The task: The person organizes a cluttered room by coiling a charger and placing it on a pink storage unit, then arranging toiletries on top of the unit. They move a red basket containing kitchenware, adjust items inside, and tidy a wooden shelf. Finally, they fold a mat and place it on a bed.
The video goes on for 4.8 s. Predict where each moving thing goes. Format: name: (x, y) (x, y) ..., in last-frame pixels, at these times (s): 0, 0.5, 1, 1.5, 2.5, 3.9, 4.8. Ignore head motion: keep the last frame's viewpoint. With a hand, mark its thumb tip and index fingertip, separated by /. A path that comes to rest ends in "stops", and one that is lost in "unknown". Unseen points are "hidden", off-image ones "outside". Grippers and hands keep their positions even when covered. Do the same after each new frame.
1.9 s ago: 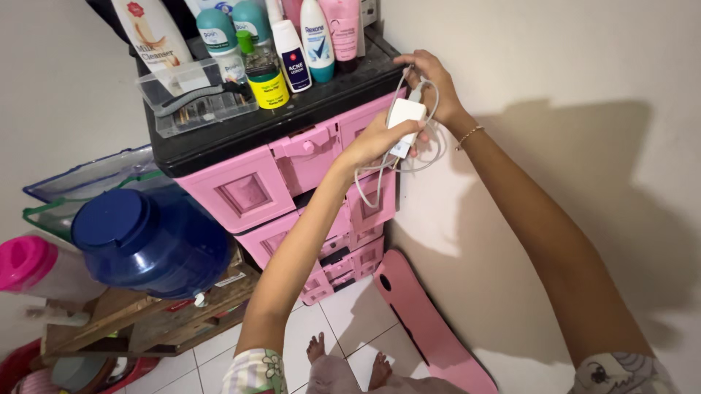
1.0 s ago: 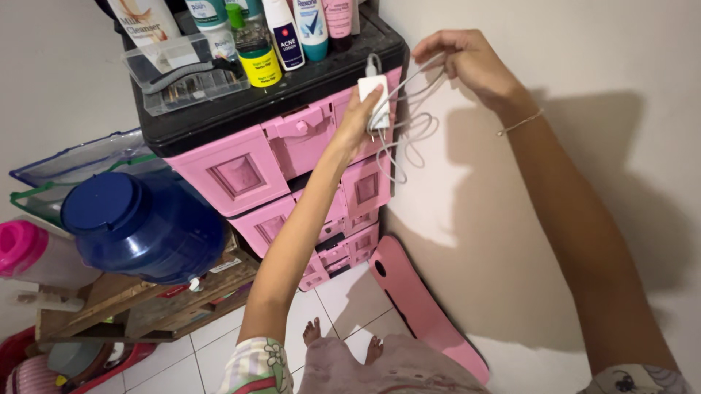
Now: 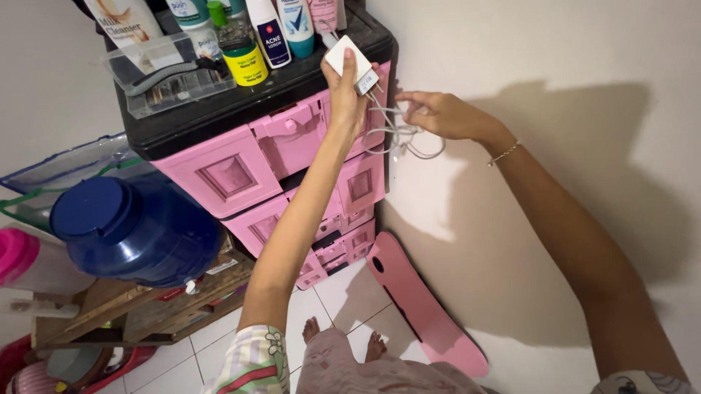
white charger with grey cable: (352, 65) (337, 61) (379, 97) (375, 120) (349, 60) (347, 74) (375, 126)
left hand: (347, 51)/(343, 48) (340, 50)/(321, 40) (382, 86)/(385, 83) (377, 119)/(387, 111) (327, 41)/(337, 36) (360, 71)/(331, 51) (377, 122)/(384, 107)
right hand: (410, 120)/(397, 99) (385, 133)/(374, 134) (400, 85)/(406, 76) (397, 93)/(406, 86) (407, 108)/(391, 90) (367, 136)/(360, 136) (420, 71)/(422, 71)

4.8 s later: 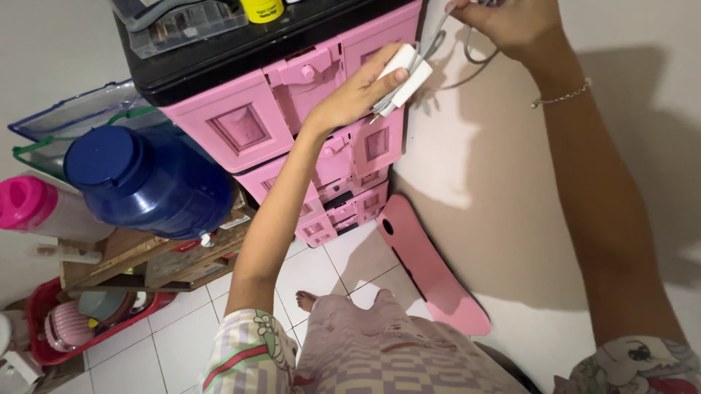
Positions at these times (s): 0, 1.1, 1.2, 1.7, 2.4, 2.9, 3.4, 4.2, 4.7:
white charger with grey cable: (402, 78) (340, 21) (345, 25) (381, 77) (363, 54) (354, 39) (365, 49) (395, 91) (394, 74)
left hand: (407, 72)/(414, 55) (332, 2)/(333, 3) (347, 11)/(337, 2) (377, 62)/(388, 49) (339, 30)/(377, 41) (330, 28)/(347, 14) (351, 44)/(354, 32) (384, 75)/(403, 62) (408, 87)/(396, 59)
right hand: (462, 10)/(465, 10) (403, 105)/(406, 94) (401, 102)/(403, 91) (411, 40)/(414, 32) (414, 49)/(402, 51) (387, 116)/(387, 94) (384, 123)/(374, 116) (394, 90)/(389, 79) (417, 74)/(414, 55)

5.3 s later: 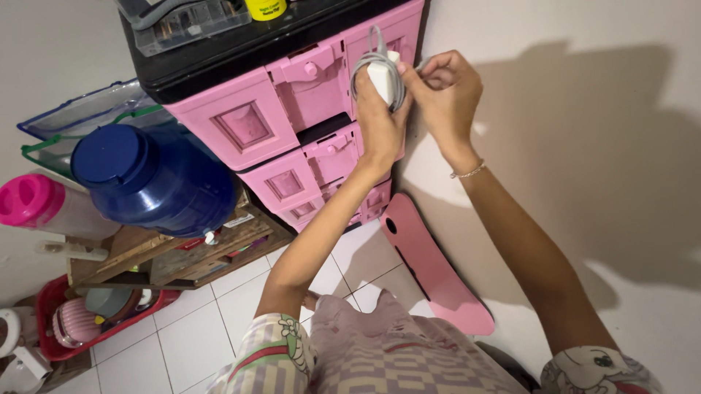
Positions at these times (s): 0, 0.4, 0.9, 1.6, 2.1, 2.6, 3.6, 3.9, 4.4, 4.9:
white charger with grey cable: (380, 79) (379, 78) (373, 80) (372, 89) (368, 99) (360, 97) (385, 91) (390, 89) (376, 88) (385, 81)
left hand: (410, 89)/(373, 60) (408, 90)/(373, 63) (407, 94)/(364, 61) (376, 82)/(377, 67) (343, 72)/(377, 75) (339, 71)/(375, 79) (363, 63)/(392, 68) (408, 95)/(398, 72) (393, 83)/(392, 75) (402, 79)/(388, 63)
right hand: (405, 65)/(424, 73) (405, 65)/(419, 66) (410, 67)/(409, 57) (397, 78)/(395, 66) (392, 92)/(388, 81) (381, 95)/(384, 85) (405, 81)/(422, 71) (410, 76)/(426, 72) (417, 85)/(402, 91) (414, 83)/(407, 78)

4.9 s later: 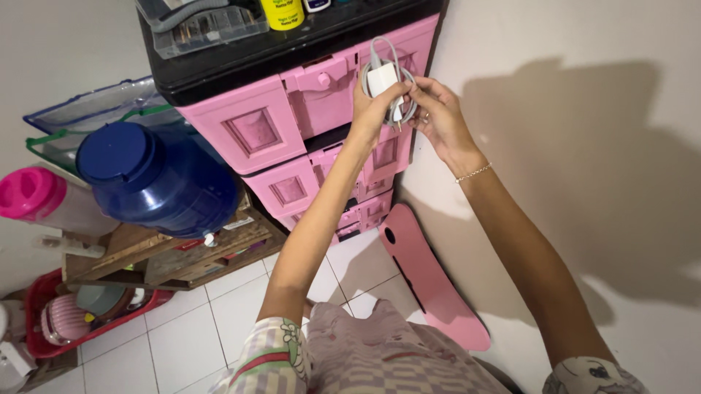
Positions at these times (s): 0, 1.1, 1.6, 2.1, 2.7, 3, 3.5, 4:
white charger with grey cable: (387, 88) (389, 93) (399, 100) (401, 90) (438, 40) outside outside outside
left hand: (403, 86)/(390, 71) (410, 98)/(396, 75) (416, 111)/(403, 78) (418, 99)/(411, 78) (441, 96)/(414, 28) (419, 42)/(411, 1) (423, 56)/outside (427, 59)/(412, 12)
right hand: (415, 91)/(409, 86) (415, 86)/(418, 72) (417, 89)/(435, 70) (421, 75)/(432, 63) (437, 41)/(450, 18) outside outside outside

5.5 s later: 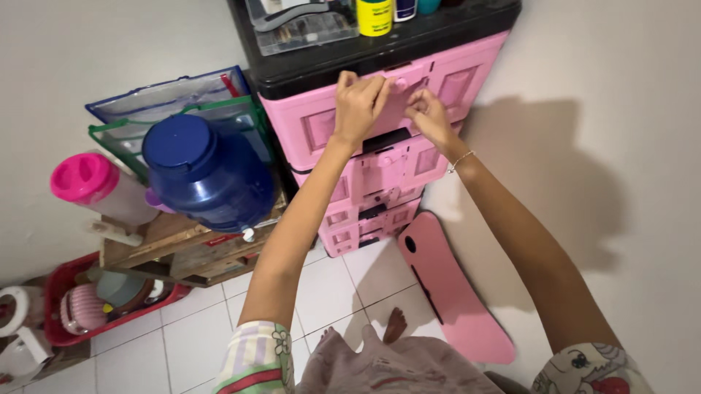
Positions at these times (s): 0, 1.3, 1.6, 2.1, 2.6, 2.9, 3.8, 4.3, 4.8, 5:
pink plastic drawer: (394, 104) (394, 104) (394, 104) (394, 104) (394, 104) (381, 97) (387, 103) (395, 115) (401, 112) (405, 110)
left hand: (393, 80)/(385, 82) (332, 64)/(321, 59) (338, 62)/(321, 54) (327, 53)/(307, 37) (308, 57)/(267, 55) (268, 86)/(244, 89) (267, 88)/(260, 108) (271, 84)/(260, 114) (280, 92)/(260, 103) (348, 72)/(330, 54)
right hand: (407, 100)/(410, 95) (385, 68)/(402, 53) (386, 92)/(385, 62) (395, 80)/(385, 59) (394, 80)/(411, 53) (480, 27)/(493, 20) (490, 21)/(492, 25) (493, 28)/(493, 35) (492, 30)/(508, 25) (464, 39)/(473, 27)

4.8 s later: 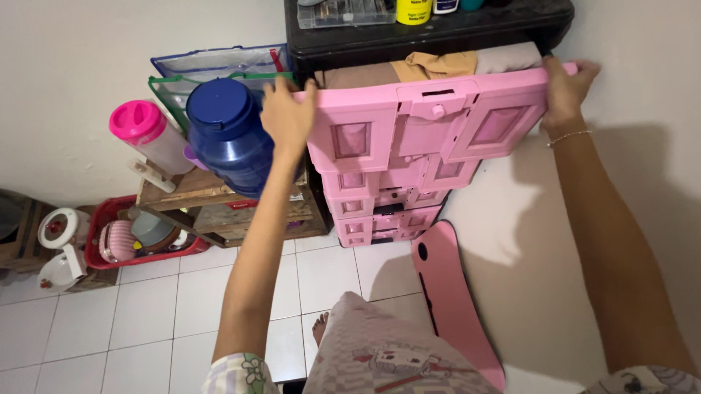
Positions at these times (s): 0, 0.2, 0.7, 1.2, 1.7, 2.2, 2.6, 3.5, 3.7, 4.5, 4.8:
pink plastic drawer: (429, 124) (431, 123) (438, 137) (428, 126) (437, 127) (429, 122) (431, 129) (437, 121) (437, 129) (443, 130) (444, 119)
left hand: (312, 80)/(291, 87) (381, 73)/(367, 52) (481, 95)/(443, 99) (478, 77)/(454, 62) (411, 99)/(382, 92) (412, 100)/(373, 82) (399, 137)/(378, 70) (390, 136)/(357, 71) (391, 139)/(360, 77) (423, 132)/(402, 90) (420, 114)/(403, 72)
right hand: (550, 56)/(570, 54) (515, 61)/(528, 49) (467, 78)/(482, 89) (479, 76)/(463, 63) (456, 75)/(459, 72) (412, 88)/(405, 72) (390, 104)/(407, 69) (399, 118)/(401, 73) (393, 120)/(400, 70) (462, 81)/(471, 84) (492, 72)/(495, 59)

